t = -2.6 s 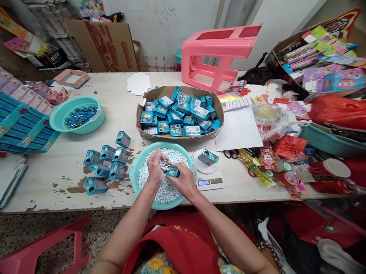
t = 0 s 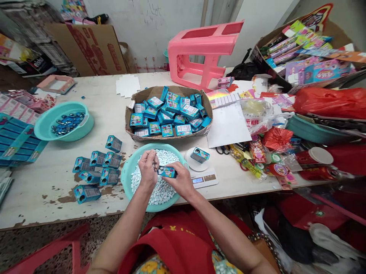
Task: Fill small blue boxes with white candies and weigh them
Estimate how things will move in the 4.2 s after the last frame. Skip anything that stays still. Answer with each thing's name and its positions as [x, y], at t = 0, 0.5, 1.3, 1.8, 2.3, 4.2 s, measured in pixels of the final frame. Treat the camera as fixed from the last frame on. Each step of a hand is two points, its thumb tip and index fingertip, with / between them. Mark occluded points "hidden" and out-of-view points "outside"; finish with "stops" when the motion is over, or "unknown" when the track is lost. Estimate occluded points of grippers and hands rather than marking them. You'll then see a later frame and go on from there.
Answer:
small blue candy box: [167, 172] [169, 176] [231, 170] stops
small blue candy box: [200, 155] [200, 155] [200, 155] [185, 156] [181, 158] hidden
left hand: [156, 151]/[156, 158] [147, 150]/[149, 154] [173, 156]/[173, 157] [163, 147]/[172, 147] [164, 153]/[165, 151] unknown
right hand: [164, 176]/[165, 167] [165, 183]/[168, 172] [213, 165]/[227, 156] [186, 159]/[185, 152] [178, 161]/[179, 153] outside

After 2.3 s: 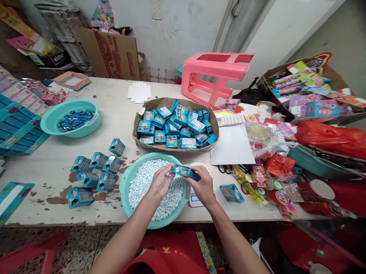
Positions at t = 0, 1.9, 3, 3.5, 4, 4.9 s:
small blue candy box: [186, 173] hidden [201, 173] stops
smartphone in pink case: hidden hidden hidden hidden [249, 178] [194, 216]
right hand: [185, 176]/[188, 169] outside unknown

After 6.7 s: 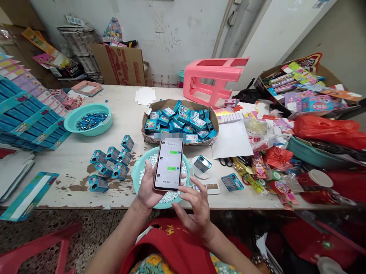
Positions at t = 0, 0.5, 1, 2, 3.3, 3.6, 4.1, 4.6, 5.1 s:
smartphone in pink case: [169, 164] [167, 163] [171, 160] [172, 158] [174, 160] [174, 160] [174, 161] [175, 163] [179, 165]
left hand: [149, 160]/[174, 156] [147, 161]/[172, 156] [150, 155]/[177, 152] [152, 154]/[177, 151] [155, 156]/[178, 152] [154, 155]/[177, 152] [155, 156]/[178, 154] [156, 157]/[178, 154] [160, 158]/[181, 155]
right hand: [177, 201]/[181, 198] [175, 203]/[177, 204] [179, 199]/[183, 199] [180, 194]/[182, 191] [179, 201]/[184, 196] [177, 200]/[181, 197] [182, 191]/[186, 187] [181, 193]/[186, 187] [175, 198]/[181, 190]

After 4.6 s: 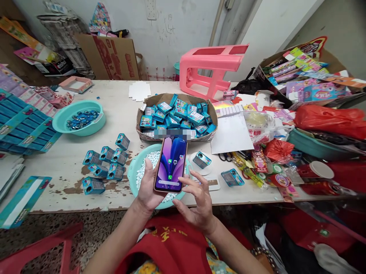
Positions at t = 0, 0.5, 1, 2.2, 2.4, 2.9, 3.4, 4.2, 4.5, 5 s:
smartphone in pink case: [171, 164] [175, 166] [177, 169] [179, 171] [180, 172] [179, 171] [179, 172] [183, 172] stops
left hand: [149, 158]/[174, 154] [153, 160]/[176, 155] [155, 162]/[176, 155] [157, 165]/[180, 158] [158, 165]/[181, 158] [156, 165]/[180, 159] [157, 166]/[181, 160] [161, 166]/[183, 161] [161, 166]/[183, 162] [158, 167]/[182, 162]
right hand: [177, 198]/[183, 192] [171, 204]/[177, 195] [187, 189]/[192, 182] [186, 184]/[194, 171] [185, 184]/[194, 171] [185, 186]/[194, 176] [186, 190]/[195, 180] [180, 196]/[189, 187] [175, 197]/[185, 186] [179, 192]/[191, 182]

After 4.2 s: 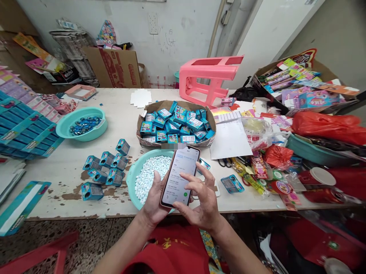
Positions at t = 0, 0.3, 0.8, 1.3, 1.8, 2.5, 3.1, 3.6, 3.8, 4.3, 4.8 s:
smartphone in pink case: [180, 177] [181, 178] [179, 179] [182, 178] [178, 177] [171, 173] [171, 174] [170, 172] [169, 171] [171, 171] [170, 168]
left hand: [158, 171]/[180, 166] [159, 171]/[181, 167] [156, 171]/[180, 167] [159, 171]/[182, 166] [155, 169]/[180, 165] [150, 168]/[173, 164] [150, 168]/[171, 162] [149, 167]/[174, 163] [148, 168]/[172, 163] [149, 169]/[172, 165] [147, 167]/[170, 161]
right hand: [176, 201]/[185, 191] [172, 201]/[182, 190] [176, 197]/[187, 187] [171, 208]/[184, 192] [178, 200]/[187, 185] [177, 200]/[188, 182] [173, 202]/[183, 185] [176, 209]/[183, 195] [173, 216]/[179, 204] [166, 219]/[172, 207] [161, 215]/[169, 206]

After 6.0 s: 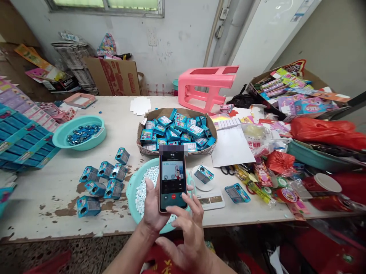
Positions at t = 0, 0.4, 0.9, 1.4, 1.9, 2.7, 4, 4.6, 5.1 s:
smartphone in pink case: [173, 180] [172, 182] [172, 180] [173, 178] [170, 177] [200, 184] [226, 152] [222, 154] [230, 153]
left hand: [149, 178]/[175, 169] [150, 178]/[174, 169] [149, 178]/[176, 170] [149, 177]/[174, 169] [147, 176]/[172, 167] [179, 174]/[200, 171] [227, 154]/[224, 152] [223, 154]/[222, 154] [229, 154]/[228, 149]
right hand: [162, 235]/[172, 227] [165, 233]/[175, 224] [165, 230]/[172, 222] [161, 227]/[169, 220] [172, 225]/[178, 217] [213, 210]/[205, 198] [236, 165]/[230, 161] [229, 164]/[226, 162] [242, 168]/[235, 164]

